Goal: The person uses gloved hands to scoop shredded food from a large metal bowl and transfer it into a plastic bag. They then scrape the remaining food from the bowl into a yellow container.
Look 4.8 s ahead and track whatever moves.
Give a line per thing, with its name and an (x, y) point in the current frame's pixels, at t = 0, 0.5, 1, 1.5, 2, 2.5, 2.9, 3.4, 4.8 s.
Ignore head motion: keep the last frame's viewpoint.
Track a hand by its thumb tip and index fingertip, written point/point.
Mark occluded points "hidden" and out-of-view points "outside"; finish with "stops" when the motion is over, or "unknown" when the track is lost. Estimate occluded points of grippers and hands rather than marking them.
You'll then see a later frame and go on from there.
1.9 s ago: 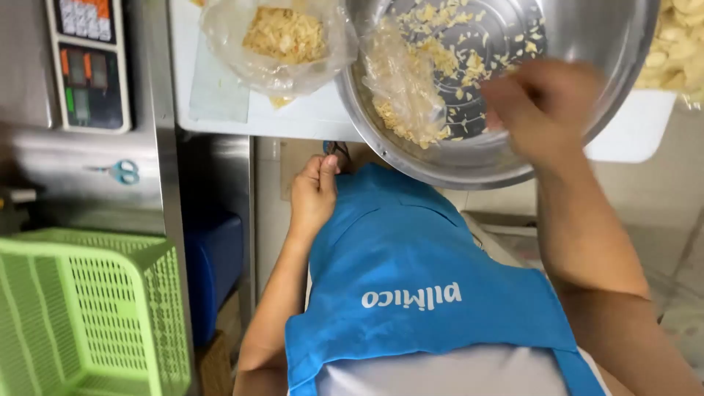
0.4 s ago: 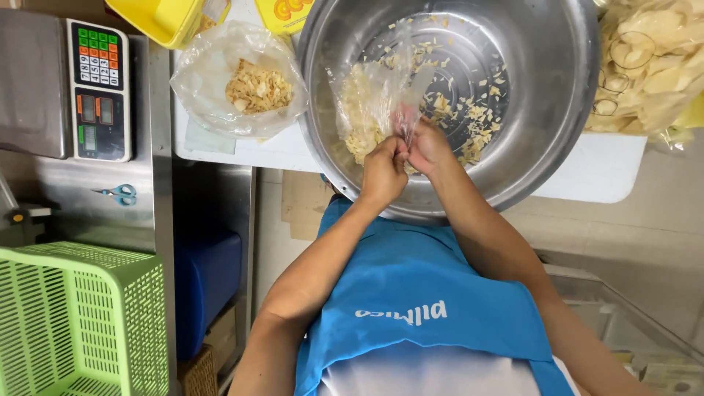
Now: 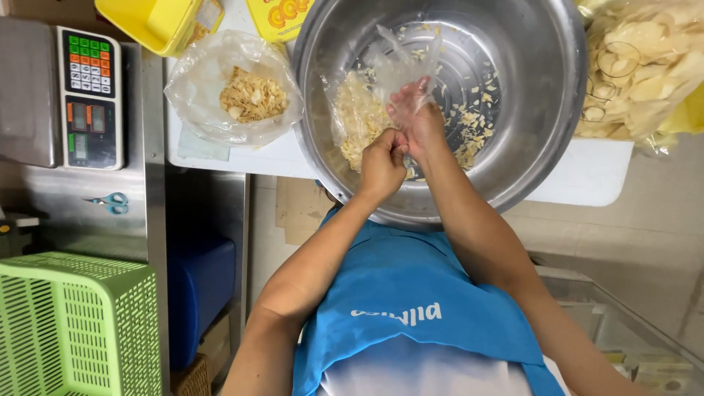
left hand: (405, 146)/(406, 146) (399, 143)/(407, 145) (399, 144)/(406, 145) (408, 150)/(413, 151) (417, 169)/(424, 171) (368, 175)/(374, 170) (307, 119)/(307, 97) (340, 118)/(336, 97) (380, 118)/(391, 110)
right hand: (426, 80)/(404, 86) (425, 66)/(409, 71) (439, 70)/(430, 63) (440, 71)/(418, 78) (439, 81)/(423, 95) (367, 97)/(391, 80) (372, 119)/(369, 121) (359, 120)/(378, 90) (401, 151)/(400, 144)

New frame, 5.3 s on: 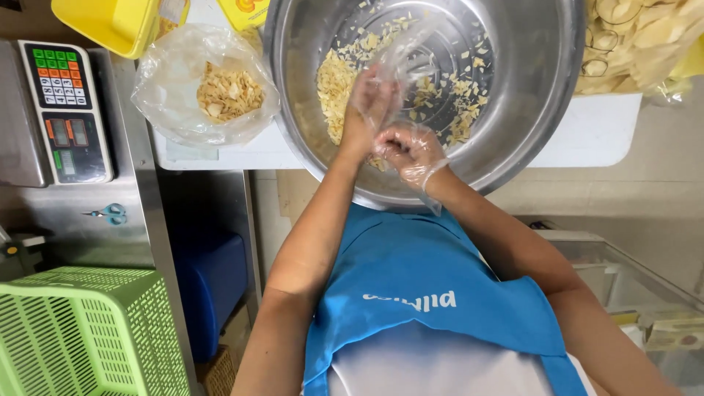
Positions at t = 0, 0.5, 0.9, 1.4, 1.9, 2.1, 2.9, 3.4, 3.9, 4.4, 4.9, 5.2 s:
left hand: (389, 84)/(390, 68) (310, 72)/(356, 59) (301, 76)/(340, 49) (320, 72)/(364, 49) (336, 82)/(398, 84) (345, 90)/(392, 85) (399, 101)/(378, 60) (365, 116)/(365, 78) (395, 118)/(382, 66) (326, 60)/(344, 42) (309, 72)/(344, 58) (320, 63)/(335, 59)
right hand: (381, 146)/(376, 146) (367, 133)/(364, 139) (360, 147)/(357, 149) (356, 162)/(352, 162) (402, 78)/(408, 50) (415, 75)/(409, 70) (361, 141)/(356, 129) (372, 110)/(373, 115) (366, 146)/(364, 143) (371, 155)/(353, 148) (341, 162)/(346, 156) (343, 151)/(335, 146)

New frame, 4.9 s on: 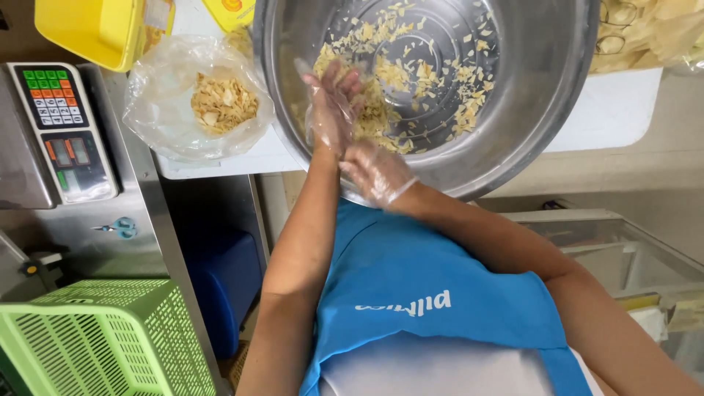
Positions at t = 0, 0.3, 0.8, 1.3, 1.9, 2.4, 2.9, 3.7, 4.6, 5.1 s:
open clear plastic bag of shredded food: (200, 97) (200, 97) (200, 97) (200, 97) (200, 97) (200, 97) (200, 97) (200, 97) (185, 100) (172, 98)
pile of yellow food shreds: (372, 93) (372, 93) (354, 104) (340, 107) (371, 106) (359, 109) (367, 96) (371, 101) (369, 110) (369, 110)
left hand: (305, 79)/(341, 58) (316, 66)/(331, 59) (264, 90)/(314, 93) (260, 171)/(265, 167) (258, 194)/(261, 191) (266, 202)/(267, 199) (243, 194)/(243, 190) (144, 155)/(144, 146) (157, 129)/(126, 120) (140, 148)/(119, 108)
right hand: (345, 169)/(350, 162) (346, 156)/(337, 151) (376, 109)/(379, 98) (343, 85)/(340, 82) (404, 76)/(398, 76) (358, 91)/(354, 76) (393, 54)/(383, 49) (420, 94)/(416, 94) (179, 81)/(171, 82) unknown

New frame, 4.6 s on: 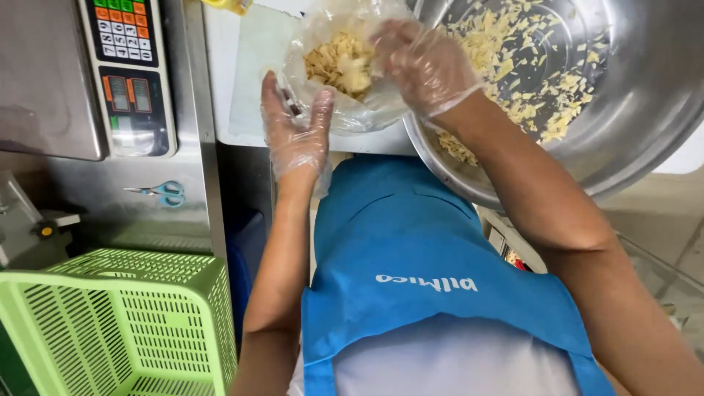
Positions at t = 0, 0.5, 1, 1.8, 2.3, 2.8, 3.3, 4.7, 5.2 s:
open clear plastic bag of shredded food: (350, 66) (346, 61) (375, 62) (372, 70) (366, 83) stops
pile of yellow food shreds: (484, 61) (484, 61) (484, 61) (537, 80) (525, 89) (527, 96) (528, 87) (518, 67) (525, 60)
left hand: (326, 95)/(269, 77) (310, 115)/(294, 63) (321, 96)/(290, 76) (318, 92)/(287, 80) (371, 160)/(358, 148) (365, 168)/(353, 158) (378, 167)/(367, 157) (364, 191)/(355, 182) (373, 184)/(362, 175)

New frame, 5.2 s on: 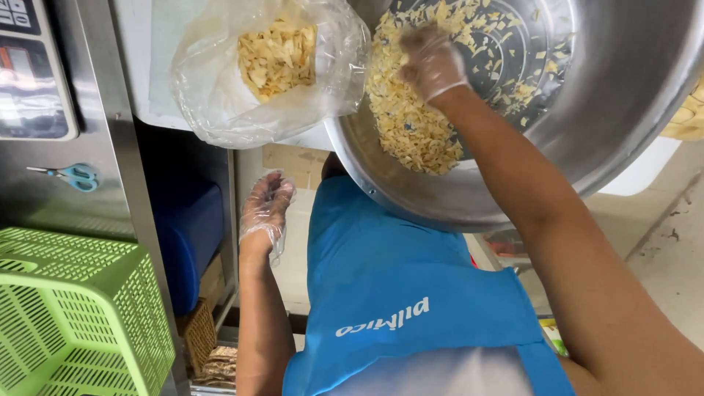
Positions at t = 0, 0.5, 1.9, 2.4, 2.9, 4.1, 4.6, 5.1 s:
large metal bowl: (508, 75) (508, 75) (508, 75) (508, 75) (508, 75) (498, 111) (511, 84) (510, 80)
pile of yellow food shreds: (407, 99) (403, 104) (403, 118) (413, 117) (409, 117) (411, 118) (412, 124) (401, 120)
left hand: (292, 188)/(285, 175) (300, 185)/(294, 172) (297, 191)/(289, 179) (311, 192)/(304, 179) (315, 196)/(308, 183) (388, 137)/(390, 135) (387, 137)/(387, 134) (362, 138)/(364, 123)
right hand: (408, 52)/(408, 67) (428, 111)/(423, 101) (434, 59)/(438, 86) (491, 133)/(480, 138) (453, 135)/(447, 121) (442, 154)/(439, 154) (458, 94)/(456, 86) unknown

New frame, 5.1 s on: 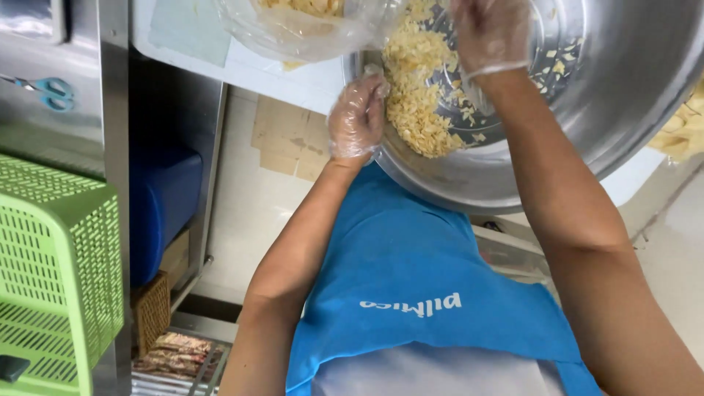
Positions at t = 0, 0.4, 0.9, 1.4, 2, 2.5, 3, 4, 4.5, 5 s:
large metal bowl: (523, 66) (541, 42) (543, 42) (508, 70) (519, 70) (517, 62) (517, 59) (512, 60) (509, 58) (504, 57)
pile of yellow food shreds: (418, 82) (426, 61) (437, 77) (427, 101) (437, 92) (434, 89) (438, 86) (428, 94) (431, 85) (431, 85)
left hand: (376, 96)/(381, 80) (389, 98)/(394, 83) (394, 90)/(390, 77) (381, 102)/(386, 90) (380, 100)/(388, 84) stops

